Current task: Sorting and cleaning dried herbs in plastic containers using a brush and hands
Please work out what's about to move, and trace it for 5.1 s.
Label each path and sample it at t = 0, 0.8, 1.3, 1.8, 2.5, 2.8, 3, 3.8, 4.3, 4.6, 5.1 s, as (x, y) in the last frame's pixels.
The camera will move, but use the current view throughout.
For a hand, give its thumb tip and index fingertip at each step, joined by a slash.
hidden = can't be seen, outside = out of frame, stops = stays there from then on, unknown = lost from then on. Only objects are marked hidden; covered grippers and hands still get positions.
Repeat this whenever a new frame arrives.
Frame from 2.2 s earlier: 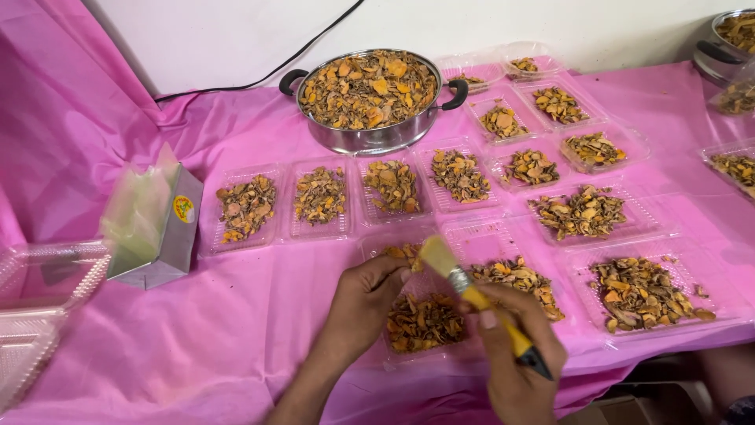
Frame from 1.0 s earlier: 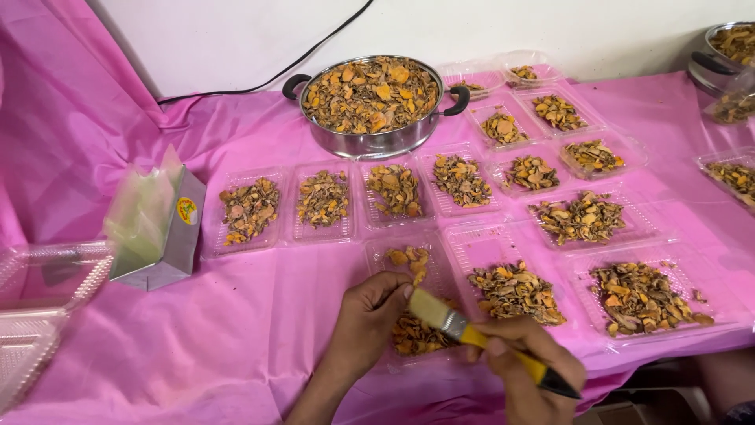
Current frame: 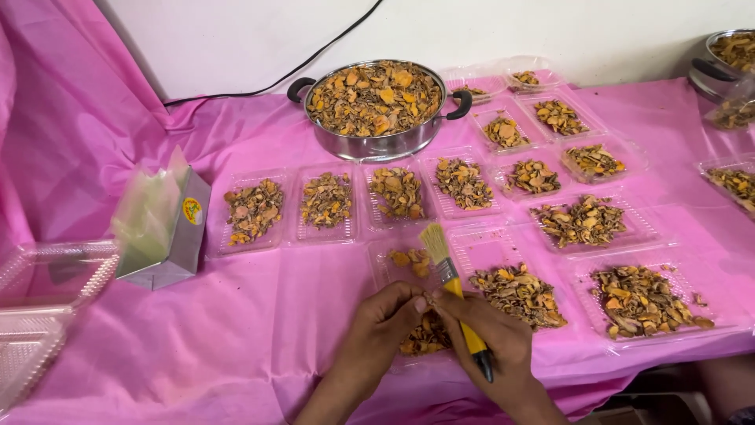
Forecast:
yellow-handled paintbrush: (457, 297) (475, 336) (481, 342) (504, 342) (525, 335) (521, 338) (525, 337) (466, 260) (467, 262) (489, 265) (486, 288)
dried orange herb slice: (427, 300) (411, 281) (414, 287) hidden hidden hidden hidden hidden hidden hidden hidden
left hand: (425, 301)/(429, 312) (408, 291)/(396, 306) (407, 293)/(403, 303) (394, 268)/(398, 277) (415, 306)/(414, 320) (406, 298)/(412, 311) (413, 292)/(406, 306) (406, 316)/(397, 336) (406, 316)/(407, 331) (412, 310)/(411, 320) (433, 310)/(440, 315)
right hand: (441, 317)/(437, 299) (479, 352)/(463, 318) (488, 359)/(476, 324) (508, 352)/(499, 322) (530, 347)/(522, 316) (526, 349)/(519, 318) (531, 348)/(523, 317) (466, 310)/(449, 312) (462, 307)/(458, 314) (460, 305)/(459, 306) (447, 311)/(441, 299)

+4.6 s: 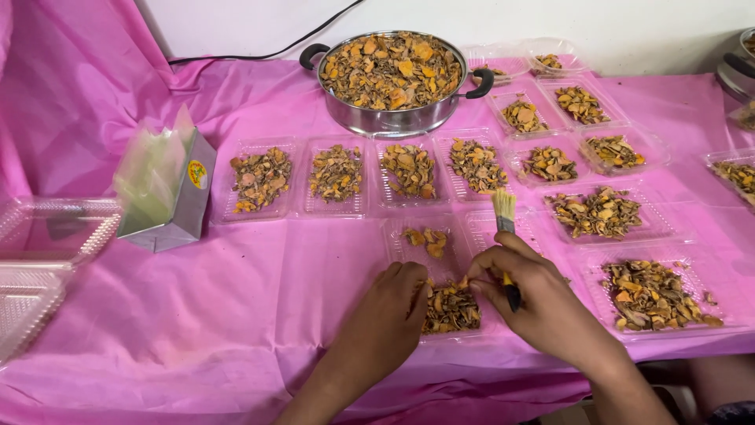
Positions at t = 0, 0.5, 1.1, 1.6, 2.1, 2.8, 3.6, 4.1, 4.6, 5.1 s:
yellow-handled paintbrush: (508, 248) (505, 270) (507, 340) (514, 337) (482, 333) (536, 289) (507, 265) (501, 266) (539, 284) (500, 330)
dried orange herb slice: (464, 283) (450, 280) (435, 276) (442, 277) (434, 267) (448, 279) (462, 292) (457, 275) (442, 268) (437, 268)
left hand: (424, 288)/(423, 299) (447, 289)/(453, 295) (434, 277)/(451, 281) (433, 281)/(455, 276) (428, 277)/(429, 288) (444, 303)/(452, 299) (445, 297)/(445, 299) (437, 264)/(438, 281) (440, 271)/(422, 290) (433, 271)/(429, 284)
right hand: (475, 286)/(474, 287) (463, 291)/(457, 279) (530, 367)/(496, 336) (498, 351)/(491, 357) (501, 353)/(467, 348) (653, 255)/(583, 285) (480, 296)/(477, 266) (464, 284)/(467, 267) (496, 294)/(504, 326) (530, 333)/(501, 329)

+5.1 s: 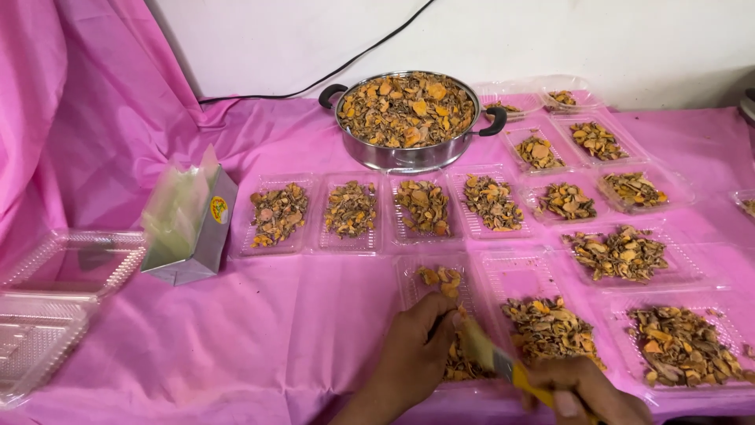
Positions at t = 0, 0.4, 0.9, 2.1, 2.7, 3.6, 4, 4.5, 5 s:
yellow-handled paintbrush: (527, 381) (519, 380) (539, 372) (546, 380) (492, 327) (518, 392) (495, 394) (515, 384) (486, 311)
dried orange herb slice: (461, 313) (450, 311) (443, 272) hidden hidden hidden hidden hidden hidden
dried orange herb slice: hidden hidden hidden hidden (469, 337) (455, 329) (453, 323) (450, 313) (454, 318)
left hand: (457, 316)/(453, 330) (445, 313)/(439, 330) (440, 270)/(428, 286) (430, 342)/(436, 349) (465, 347)/(474, 344) (453, 336)/(444, 348) (450, 333)/(442, 349) (442, 326)/(435, 339) (452, 322)/(444, 333)
right hand: (560, 388)/(528, 380) (535, 386)/(516, 396) (566, 396)/(552, 381) (570, 387)/(549, 377) (472, 344)/(471, 343) outside/(506, 393) (505, 415)/(482, 412) (527, 414)/(509, 384) (472, 336)/(457, 311)

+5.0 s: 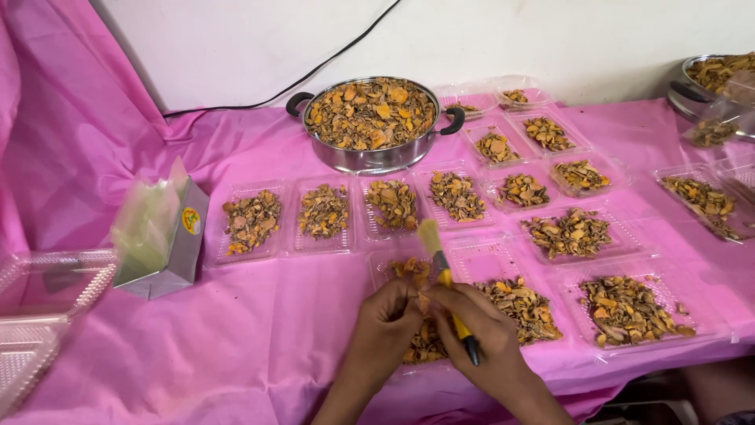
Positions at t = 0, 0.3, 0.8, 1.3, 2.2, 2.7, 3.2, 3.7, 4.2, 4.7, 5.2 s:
yellow-handled paintbrush: (449, 289) (446, 292) (460, 295) (465, 335) (425, 239) (442, 298) (444, 297) (418, 299) (451, 314) (456, 308) (502, 317)
dried orange herb slice: (422, 300) (420, 302) (422, 297) (403, 294) hidden hidden hidden hidden hidden hidden hidden
dried orange herb slice: hidden hidden hidden hidden hidden hidden hidden hidden (417, 318) (421, 308) (413, 298)
left hand: (423, 305)/(415, 315) (414, 294)/(423, 304) (422, 304)/(416, 316) (403, 292)/(402, 309) (388, 313)/(394, 316) (406, 339)/(396, 349) (392, 336)/(395, 338) (385, 332)/(395, 331) (406, 322)/(395, 345) (415, 319)/(424, 324) (407, 307)/(396, 323)
right hand: (439, 313)/(423, 291) (434, 309)/(427, 302) (448, 297)/(442, 289) (469, 355)/(459, 326) (413, 247)/(402, 239) (439, 337)/(440, 348) (434, 330)/(425, 330) (412, 344)/(408, 344) (436, 338)/(421, 329) (435, 331)/(429, 314) (504, 316)/(477, 296)

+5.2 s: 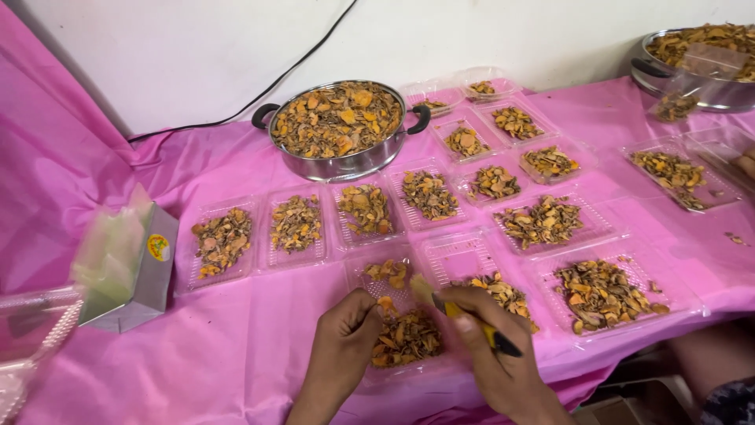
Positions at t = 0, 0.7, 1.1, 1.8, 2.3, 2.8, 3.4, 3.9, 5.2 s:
yellow-handled paintbrush: (464, 316) (433, 356) (420, 359) (456, 355) (415, 306) (413, 297) (445, 355) (457, 351) (448, 339)
left hand: (378, 313)/(366, 331) (375, 309)/(365, 331) (372, 311)/(368, 331) (371, 311)/(364, 330) (383, 317)/(390, 323) (390, 317)/(395, 324) (379, 303)/(377, 321) (377, 310)/(381, 320) (385, 300)/(394, 305)
right hand: (464, 316)/(439, 297) (435, 362)/(421, 339) (413, 367)/(402, 343) (451, 350)/(431, 344) (404, 322)/(392, 315) (399, 313)/(392, 303) (445, 375)/(435, 349) (458, 345)/(436, 336) (447, 343)/(434, 318)

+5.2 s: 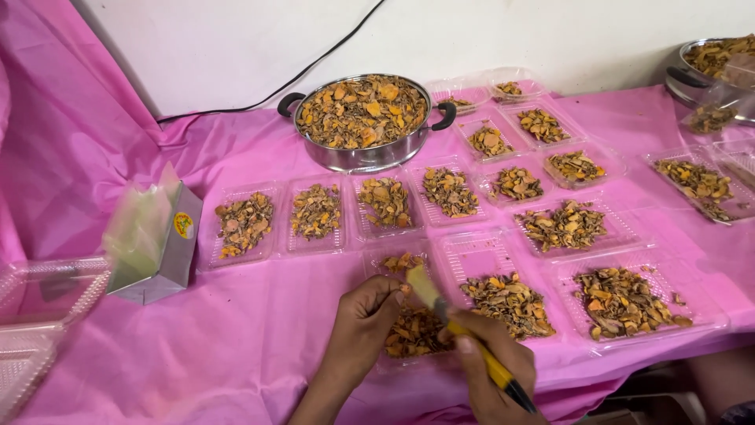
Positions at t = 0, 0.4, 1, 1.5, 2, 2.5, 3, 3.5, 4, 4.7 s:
yellow-handled paintbrush: (466, 335) (477, 345) (494, 359) (509, 371) (429, 305) (425, 307) (425, 308) (422, 298) (408, 306) (433, 285)
dried orange herb slice: (406, 288) (398, 266) hidden hidden hidden hidden hidden hidden hidden hidden
left hand: (402, 293)/(411, 298) (380, 275)/(388, 289) (401, 332)/(402, 342) (384, 351)/(386, 343) (376, 352)/(391, 344) (372, 355)/(397, 351) (396, 341)/(392, 355) (377, 319)/(386, 302) (383, 329)/(388, 310) (384, 328)/(378, 303)
right hand: (464, 339)/(452, 314) (472, 340)/(482, 323) (494, 415)/(495, 387) (491, 356)/(476, 360) (440, 348)/(394, 320) (434, 346)/(389, 313) (437, 345)/(391, 317) (433, 341)/(389, 297) (414, 347)/(389, 332) (461, 331)/(395, 292)

